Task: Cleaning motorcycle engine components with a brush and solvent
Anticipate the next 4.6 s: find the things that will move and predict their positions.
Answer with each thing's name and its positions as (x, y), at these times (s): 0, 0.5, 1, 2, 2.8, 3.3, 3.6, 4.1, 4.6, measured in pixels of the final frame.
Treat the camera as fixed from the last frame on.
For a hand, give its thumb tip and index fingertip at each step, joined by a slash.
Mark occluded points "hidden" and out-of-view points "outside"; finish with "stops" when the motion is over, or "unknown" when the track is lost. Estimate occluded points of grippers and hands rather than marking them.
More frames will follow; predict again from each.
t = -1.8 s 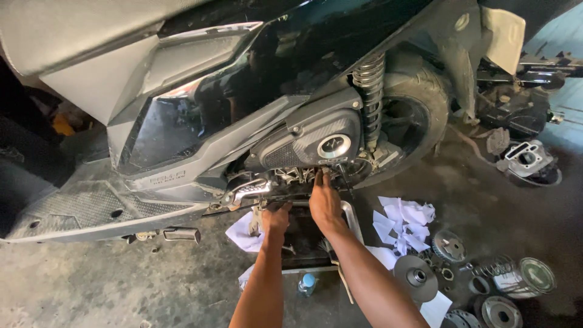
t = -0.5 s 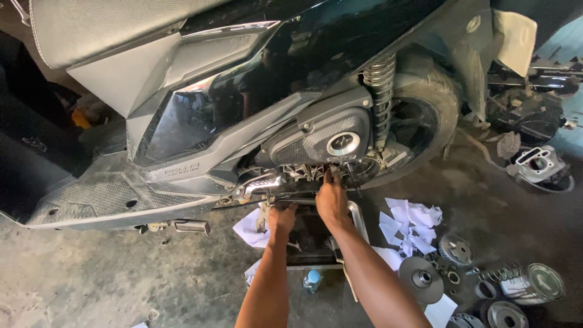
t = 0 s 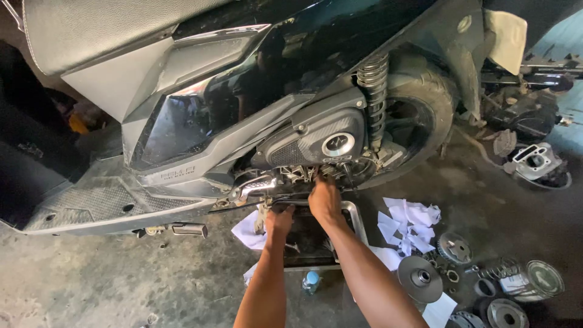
wooden-handled screwdriver: (316, 178) (316, 177) (320, 173) (313, 195) hidden hidden hidden (305, 281) (305, 281)
reddish-brown sandpaper piece: hidden hidden hidden (311, 191) (338, 215) (338, 202) (323, 202) (329, 186) hidden
left hand: (291, 211)/(288, 213) (293, 213)/(289, 214) (296, 215)/(293, 214) (293, 219)/(288, 220) (327, 237)/(324, 237) (299, 261)/(293, 253) (291, 273)/(286, 274) (306, 221)/(297, 216) (301, 204)/(295, 197)
right hand: (316, 191)/(316, 181) (314, 192)/(315, 178) (321, 186)/(317, 175) (315, 209)/(310, 198) (334, 220)/(335, 218) (337, 205)/(337, 216) (324, 210)/(326, 213) (330, 190)/(332, 189) (321, 191)/(323, 179)

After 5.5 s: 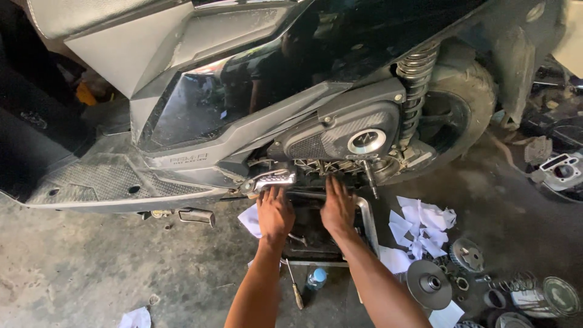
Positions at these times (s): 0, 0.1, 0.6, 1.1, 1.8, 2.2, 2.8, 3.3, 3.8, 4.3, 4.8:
left hand: (288, 204)/(287, 192) (287, 204)/(286, 193) (292, 208)/(287, 190) (292, 213)/(286, 188) (292, 214)/(286, 188) (294, 214)/(287, 189) (295, 214)/(285, 190) (296, 217)/(285, 189) (297, 218)/(287, 189) stops
right hand: (328, 205)/(327, 178) (315, 207)/(311, 180) (323, 207)/(325, 178) (340, 209)/(349, 178) (344, 209)/(353, 181) (342, 207)/(350, 178) (351, 207)/(353, 178) (357, 208)/(362, 181) (354, 207)/(362, 185) (345, 206)/(344, 182) (348, 205)/(348, 179)

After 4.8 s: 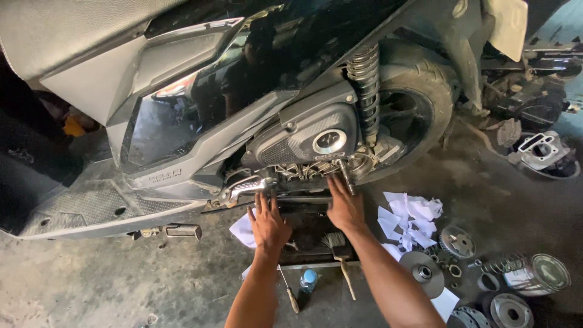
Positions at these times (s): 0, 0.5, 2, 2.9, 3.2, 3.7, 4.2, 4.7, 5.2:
left hand: (286, 223)/(272, 193) (286, 222)/(273, 192) (302, 216)/(287, 193) (310, 211)/(301, 188) stops
right hand: (333, 203)/(331, 178) (347, 199)/(348, 178) (348, 204)/(350, 175) (353, 197)/(358, 172) (361, 181)/(361, 167) (352, 197)/(353, 172) (360, 185)/(360, 167) (361, 184)/(356, 166) (358, 198)/(353, 172)

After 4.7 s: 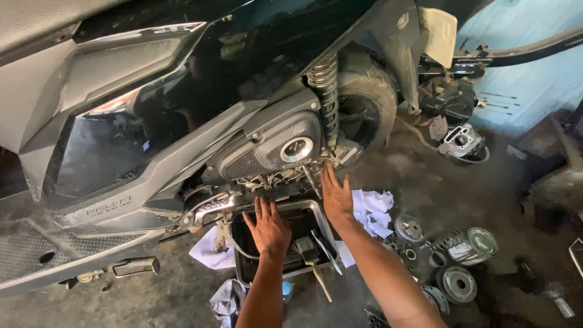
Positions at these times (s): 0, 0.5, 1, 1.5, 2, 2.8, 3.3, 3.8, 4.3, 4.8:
left hand: (281, 220)/(271, 200) (283, 223)/(272, 203) (282, 224)/(271, 204) (279, 224)/(269, 202) (262, 229)/(247, 209) (249, 232)/(237, 215) (248, 232)/(238, 210) (250, 231)/(240, 213) (235, 243)/(230, 216) (244, 235)/(228, 220)
right hand: (328, 187)/(321, 170) (326, 201)/(318, 177) (316, 208)/(314, 188) (300, 215)/(300, 187) (289, 220)/(287, 188) (277, 221)/(272, 190) (254, 229)/(245, 204) (259, 226)/(255, 198) (257, 232)/(249, 203) (244, 233)/(232, 208)

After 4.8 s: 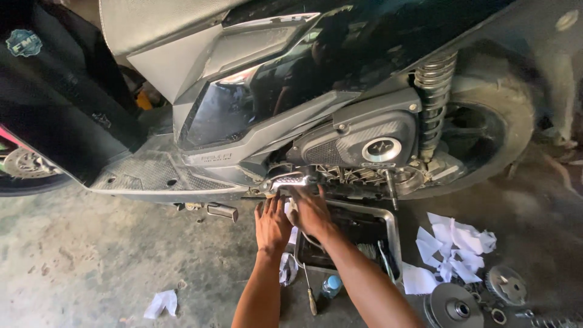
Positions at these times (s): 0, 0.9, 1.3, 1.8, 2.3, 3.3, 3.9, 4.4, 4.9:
left hand: (293, 215)/(284, 196) (280, 221)/(280, 202) (275, 226)/(272, 208) (263, 226)/(260, 212) (259, 223)/(257, 210) (253, 223)/(249, 205) (249, 219)/(245, 204) stops
right hand: (295, 213)/(291, 187) (287, 208)/(286, 183) (284, 208)/(285, 179) (283, 204)/(285, 180) (276, 204)/(279, 190) (263, 196)/(267, 197) (259, 193)/(265, 190) (263, 172)/(278, 176) (270, 176)/(276, 178)

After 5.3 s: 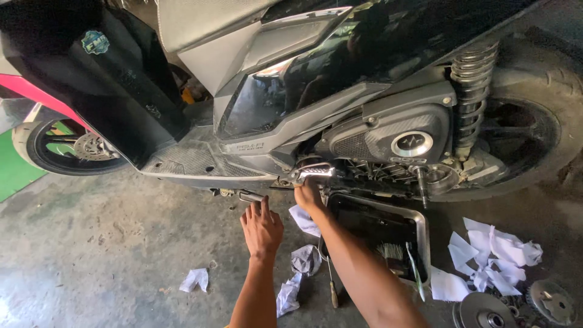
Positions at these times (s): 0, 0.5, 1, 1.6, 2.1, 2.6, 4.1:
left hand: (271, 215)/(267, 197) (269, 217)/(265, 200) (268, 219)/(262, 203) (279, 224)/(273, 205) (305, 220)/(298, 200) (307, 220)/(303, 200) (301, 224)/(294, 202)
right hand: (294, 179)/(297, 183) (280, 193)/(298, 190) (290, 196)/(304, 187) (305, 200)/(308, 182) (326, 206)/(323, 180) (327, 206)/(324, 185) (303, 209)/(309, 192)

